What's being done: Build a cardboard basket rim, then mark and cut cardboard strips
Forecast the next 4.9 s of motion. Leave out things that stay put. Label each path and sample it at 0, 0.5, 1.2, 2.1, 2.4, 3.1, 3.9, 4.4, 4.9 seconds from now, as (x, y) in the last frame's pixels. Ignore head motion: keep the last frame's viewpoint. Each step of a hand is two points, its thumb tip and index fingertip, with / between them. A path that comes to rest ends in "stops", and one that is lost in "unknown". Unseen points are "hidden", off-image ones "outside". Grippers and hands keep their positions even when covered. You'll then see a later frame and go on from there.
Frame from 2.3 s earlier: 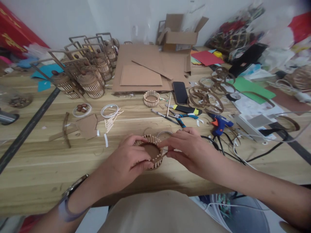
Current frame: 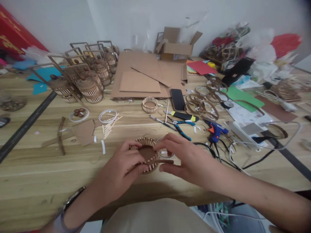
round cardboard and stick basket: (147, 155) (149, 157) (145, 158) (153, 154) (149, 147) (146, 136) (130, 117) stops
thin roll of tape: (166, 151) (166, 151) (166, 151) (166, 151) (166, 151) (164, 149) (164, 148) (161, 147) (189, 130)
curled white paper scrap: hidden hidden hidden hidden hidden hidden (156, 149) (153, 148) (164, 155)
left hand: (149, 164)/(150, 172) (150, 168)/(146, 178) (144, 171)/(141, 178) (152, 157)/(150, 166) (147, 143)/(146, 151) (143, 140)/(144, 145) (133, 122)/(135, 125) (151, 146)/(150, 149) (163, 153)/(160, 136)
right hand: (161, 163)/(155, 155) (164, 153)/(156, 151) (159, 154)/(155, 159) (156, 154)/(151, 152) (159, 139)/(160, 135) (152, 144)/(162, 140) (165, 158)/(164, 154) (165, 155)/(162, 156) (191, 136)/(190, 137)

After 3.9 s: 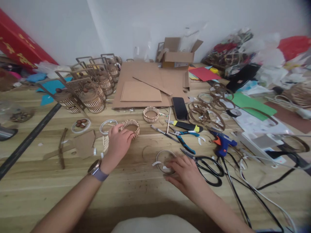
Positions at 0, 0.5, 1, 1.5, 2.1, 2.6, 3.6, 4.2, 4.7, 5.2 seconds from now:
thin roll of tape: (165, 162) (162, 161) (191, 143) (193, 138) stops
white tape backing strip: (102, 160) (102, 160) (102, 160) (102, 160) (122, 164) (149, 165) (171, 180) hidden hidden hidden
curled white paper scrap: (156, 163) (154, 161) (166, 168) (166, 168) (162, 167) hidden hidden hidden hidden hidden
left hand: (133, 134)/(134, 136) (151, 160)/(150, 163) (164, 168)/(161, 148) (148, 180)/(144, 155) (121, 168)/(108, 151) (154, 178)/(147, 150) (170, 189)/(171, 159) (170, 192)/(173, 161) (170, 189)/(174, 162) (169, 188)/(173, 163)
right hand: (167, 174)/(166, 169) (166, 172)/(163, 172) (194, 151)/(193, 152) (195, 150)/(192, 144) (157, 176)/(156, 154) (153, 170)/(148, 155) (174, 179)/(170, 178) (238, 152)/(239, 152) (244, 147)/(241, 148) (234, 151)/(231, 152)

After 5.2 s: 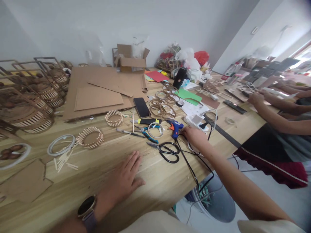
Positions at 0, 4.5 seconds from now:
right hand: (184, 131)/(183, 133) (113, 104)/(111, 98)

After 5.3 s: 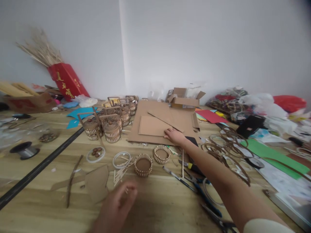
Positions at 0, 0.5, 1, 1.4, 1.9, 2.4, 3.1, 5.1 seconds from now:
round cardboard and stick basket: (143, 165) (143, 165) (129, 154) (114, 155) (122, 163) (116, 164) (120, 161) (121, 161)
round cardboard and stick basket: (162, 154) (162, 154) (155, 151) (140, 147) (125, 145) (117, 156) stops
left hand: (134, 189)/(136, 189) (142, 177)/(145, 169) (130, 163)/(131, 167) (116, 161)/(117, 164) (119, 165)/(121, 159) (114, 168)/(107, 152) (118, 158)/(117, 161) (137, 104)/(135, 105)
right hand: (165, 138)/(165, 133) (163, 141)/(163, 138) (157, 160)/(157, 161) (139, 157)/(138, 156) (126, 153)/(124, 152) (121, 158)/(115, 153) (164, 137)/(165, 133) unknown

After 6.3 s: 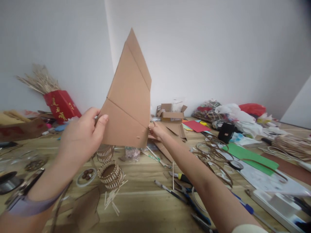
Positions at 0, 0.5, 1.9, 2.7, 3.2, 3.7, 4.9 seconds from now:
large creased cardboard sheet: (129, 97) (140, 103) (167, 173) (171, 154) (170, 149) (169, 145) (165, 190)
marker pen: (169, 192) (169, 192) (169, 192) (169, 192) (191, 217) (180, 191) outside
left hand: (105, 117)/(99, 123) (108, 133)/(110, 135) (140, 231)/(160, 211) (138, 201)/(150, 185) (140, 194)/(148, 180) (139, 194)/(147, 179) outside
right hand: (147, 123)/(146, 123) (169, 125)/(166, 125) unknown

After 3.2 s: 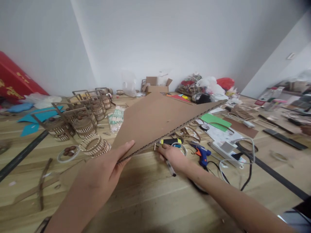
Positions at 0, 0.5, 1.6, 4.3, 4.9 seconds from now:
large creased cardboard sheet: (155, 118) (153, 116) (150, 153) (144, 146) (144, 146)
marker pen: (169, 165) (162, 150) (217, 180) (166, 123) (157, 109)
left hand: (125, 155)/(132, 144) (123, 156)/(131, 143) (138, 204)/(147, 192) unknown
right hand: (161, 154)/(159, 155) (150, 141)/(148, 143) (207, 163)/(202, 160) (165, 122)/(167, 119) (157, 109)/(159, 107)

